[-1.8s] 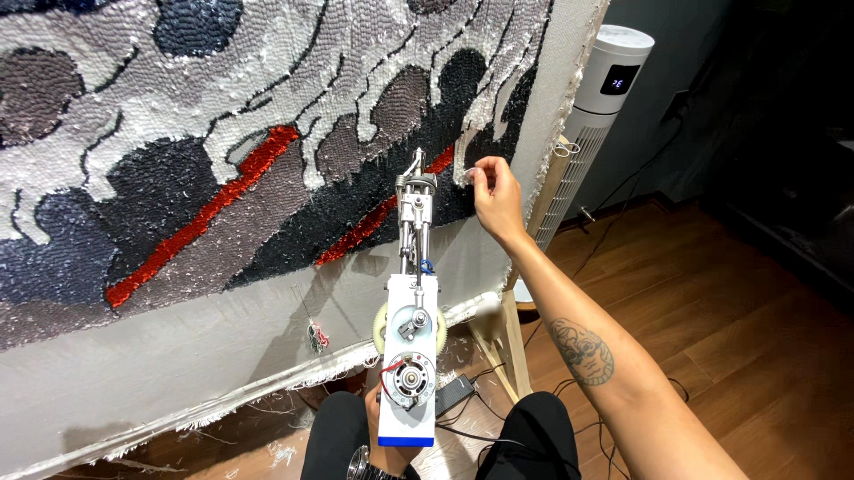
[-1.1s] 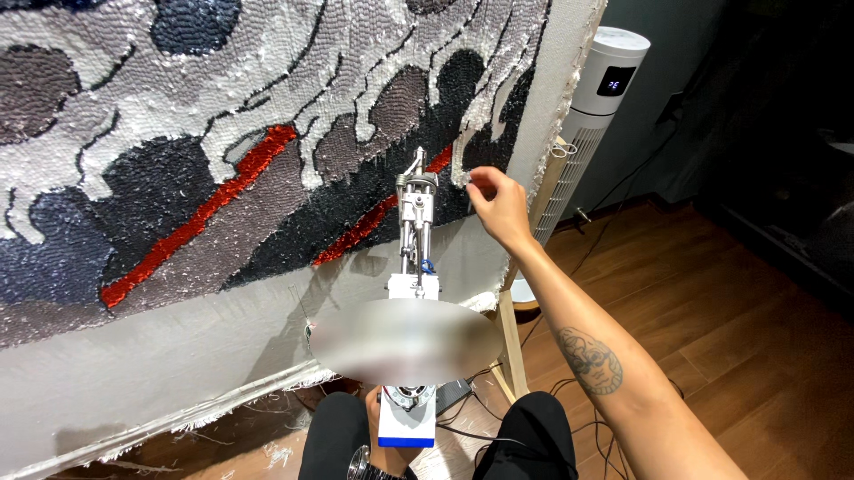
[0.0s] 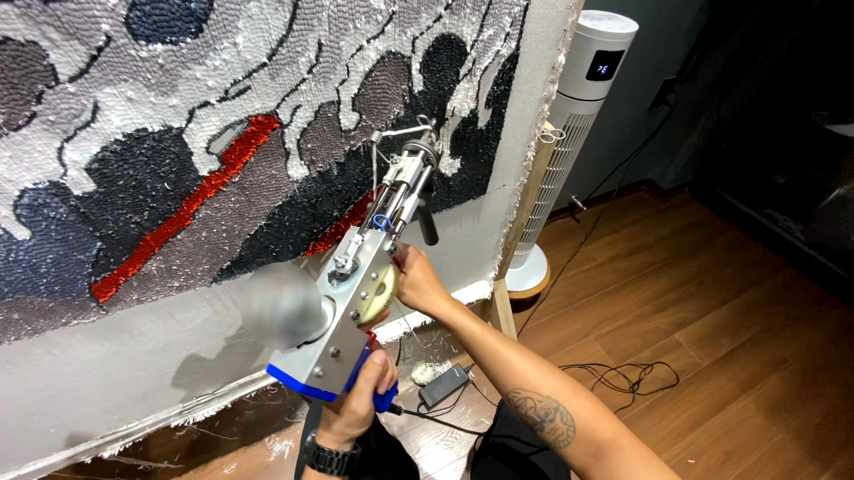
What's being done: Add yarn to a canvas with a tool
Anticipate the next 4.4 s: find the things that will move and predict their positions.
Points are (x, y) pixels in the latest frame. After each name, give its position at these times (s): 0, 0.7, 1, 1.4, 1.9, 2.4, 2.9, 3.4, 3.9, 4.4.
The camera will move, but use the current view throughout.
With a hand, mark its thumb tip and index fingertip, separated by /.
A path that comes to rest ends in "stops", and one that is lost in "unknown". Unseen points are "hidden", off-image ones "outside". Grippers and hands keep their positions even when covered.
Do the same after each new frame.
silver and blue tufting gun: (354, 283) (339, 273) (339, 273) (341, 270) (350, 270) (386, 251) (427, 272) (444, 292) (468, 296) (478, 296)
white yarn strand: (399, 307) (403, 317) (399, 320) (397, 320) (391, 327) hidden hidden hidden (436, 322) (436, 322)
left hand: (382, 353)/(381, 364) (354, 340)/(367, 301) (355, 341)/(365, 299) (359, 338)/(369, 297) (365, 338)/(374, 297) (394, 317)/(387, 353) (439, 362)/(439, 364) (437, 359)/(443, 360) (484, 386)/(486, 368) (483, 358)/(486, 365)
right hand: (377, 265)/(374, 269) (389, 276)/(383, 289) (389, 283)/(388, 296) (390, 285)/(394, 302) (391, 287)/(388, 282) (442, 225)/(455, 211) (493, 229)/(496, 240) (516, 218)/(529, 230) (524, 217)/(531, 222) (530, 211)/(543, 218)

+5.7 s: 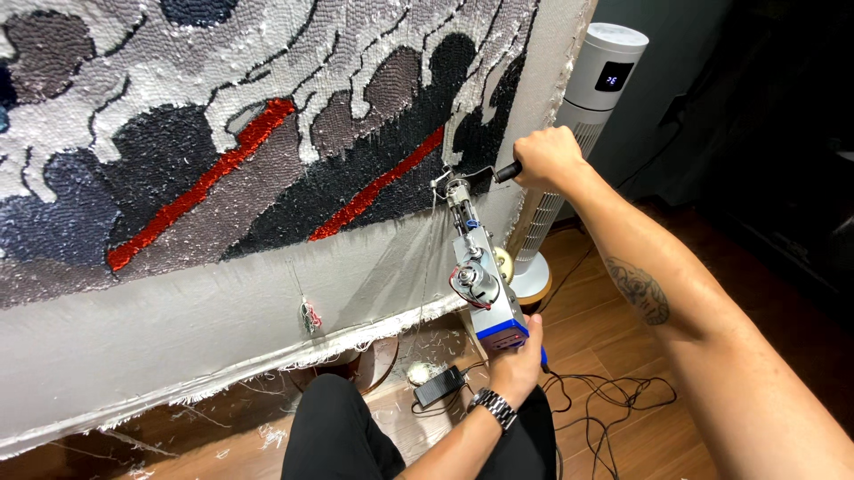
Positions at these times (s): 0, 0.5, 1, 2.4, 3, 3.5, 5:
silver and blue tufting gun: (480, 269) (490, 262) (483, 274) (476, 254) (470, 250) (468, 244) (460, 231)
left hand: (535, 320)/(539, 332) (547, 315)/(543, 333) (492, 350)/(501, 348) (522, 318)/(498, 286) (503, 322)/(470, 291) (492, 316)/(461, 282) (480, 301)/(460, 283)
right hand: (519, 171)/(534, 168) (525, 158)/(533, 159) (527, 187)/(530, 180) (521, 169)/(535, 172) (521, 161)/(534, 162) stops

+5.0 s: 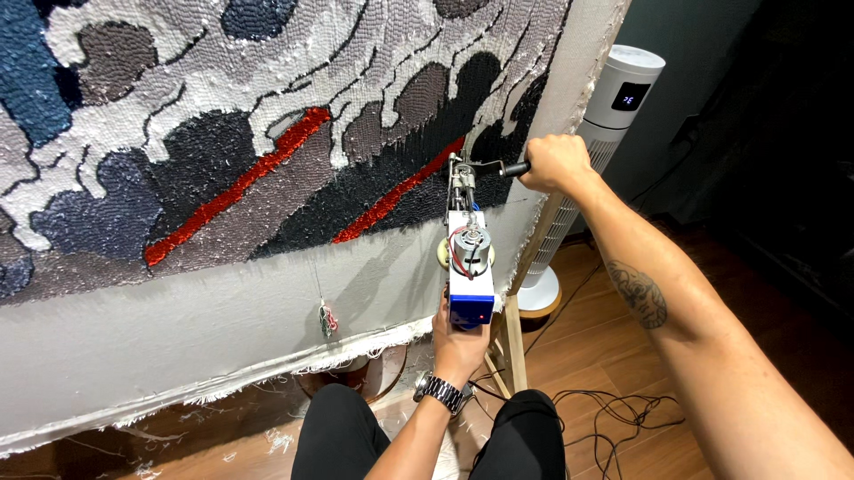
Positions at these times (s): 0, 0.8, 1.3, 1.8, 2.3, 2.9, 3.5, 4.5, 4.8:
silver and blue tufting gun: (467, 244) (462, 242) (460, 243) (459, 242) (459, 239) (467, 242) (464, 241) (450, 236) (445, 235)
left hand: (486, 313)/(467, 295) (466, 318)/(449, 298) (464, 314)/(450, 294) (474, 311)/(452, 292) (468, 311)/(436, 284) (476, 320)/(458, 297) (467, 318)/(447, 291) (467, 303)/(445, 280) (461, 296)/(442, 280)

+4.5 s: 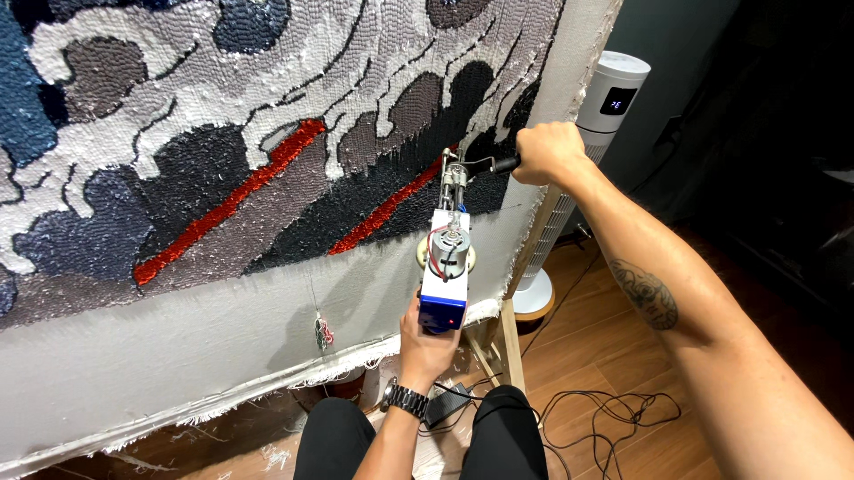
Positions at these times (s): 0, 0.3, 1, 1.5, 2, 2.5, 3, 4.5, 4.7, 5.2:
silver and blue tufting gun: (447, 244) (442, 243) (451, 241) (458, 237) (458, 231) (464, 232) (493, 269) (479, 296) (476, 300) (433, 301)
left hand: (467, 311)/(445, 288) (461, 304)/(441, 289) (458, 312)/(442, 291) (464, 316)/(448, 285) (463, 310)/(452, 289) (467, 317)/(450, 271) (494, 362)/(477, 321) (483, 373)/(468, 369) (475, 382)/(464, 376) (439, 398)/(430, 372)
right hand: (522, 173)/(530, 163) (521, 173)/(531, 163) (530, 167)/(534, 166) (536, 160)/(537, 160) (538, 155)/(541, 150) (541, 156)/(546, 151) (566, 185)/(567, 187) (465, 142)/(467, 152) (484, 153)/(485, 161) (468, 148)/(465, 147)

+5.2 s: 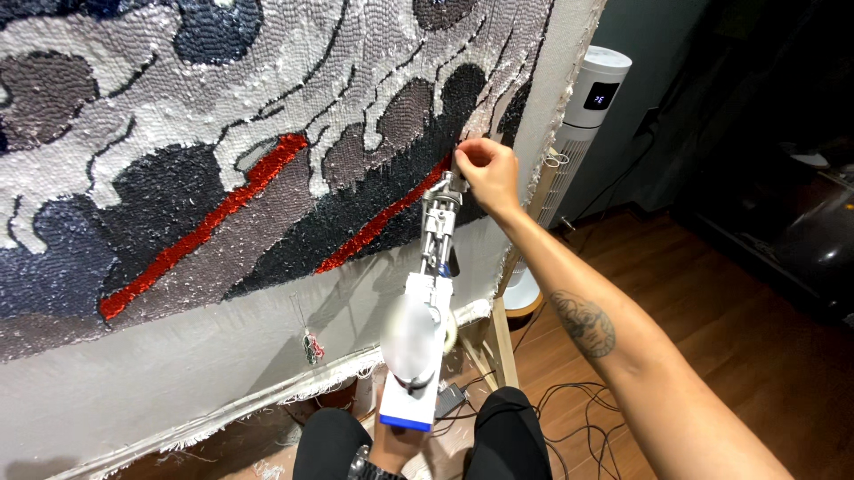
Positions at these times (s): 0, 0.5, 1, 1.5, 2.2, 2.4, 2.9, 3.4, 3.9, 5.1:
silver and blue tufting gun: (424, 309) (371, 278) (362, 268) (354, 269) (434, 288) (501, 294) (614, 295) (688, 314) (719, 308) (675, 324)
left hand: (435, 410)/(425, 383) (385, 368)/(384, 346) (346, 358)/(374, 346) (355, 363)/(369, 346) (449, 398)/(450, 391) (520, 372)/(507, 347) (612, 416)/(597, 354) (639, 435)/(663, 362) (620, 365)/(639, 317) (454, 197)/(445, 183)
right hand: (457, 153)/(453, 152) (458, 143)/(456, 147) (460, 149)/(460, 152) (454, 170)/(453, 166) (472, 417)/(465, 328) (469, 403)/(508, 335) (588, 373)/(598, 342) (653, 372)/(654, 345) (702, 364)/(688, 377) (672, 380)/(665, 381)

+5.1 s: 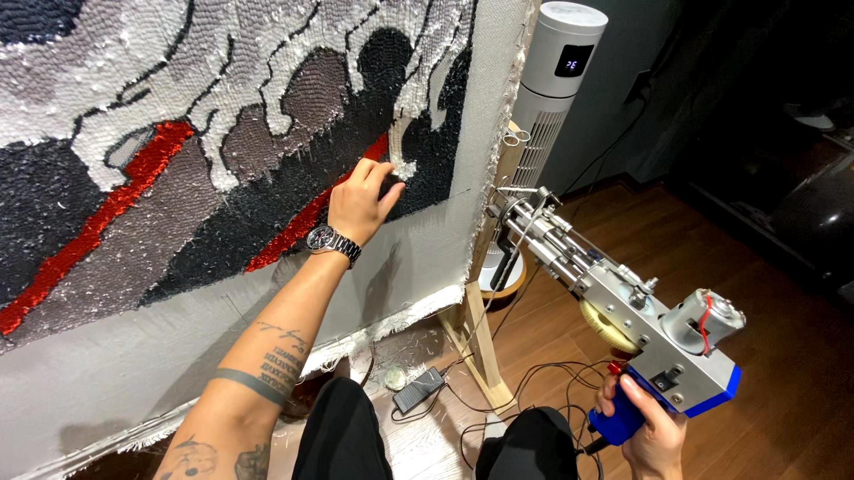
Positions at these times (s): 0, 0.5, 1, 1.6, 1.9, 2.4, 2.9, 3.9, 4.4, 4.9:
silver and blue tufting gun: (634, 320) (612, 323) (597, 318) (589, 304) (593, 303) (598, 303) (600, 304) (523, 259) (517, 250) (477, 248)
white yarn strand: (514, 273) (514, 273) (514, 273) (446, 284) (447, 290) (451, 296) (452, 300) (407, 279) stops
left hand: (401, 184)/(391, 169) (401, 187)/(395, 187) (415, 199)/(414, 202) (466, 300)/(458, 281) (452, 314)/(456, 310) (451, 337)/(455, 346) (457, 343)/(454, 343) (427, 254)/(411, 277) (420, 248)/(406, 271) (393, 236)/(381, 253)
right hand: (627, 380)/(620, 381) (611, 383)/(613, 370) (601, 382)/(596, 369) (591, 372)/(589, 346) (595, 373)/(592, 351) (602, 375)/(589, 352) (603, 376)/(592, 352) (530, 322)/(539, 310) (526, 302)/(534, 299) (513, 308)/(518, 282)

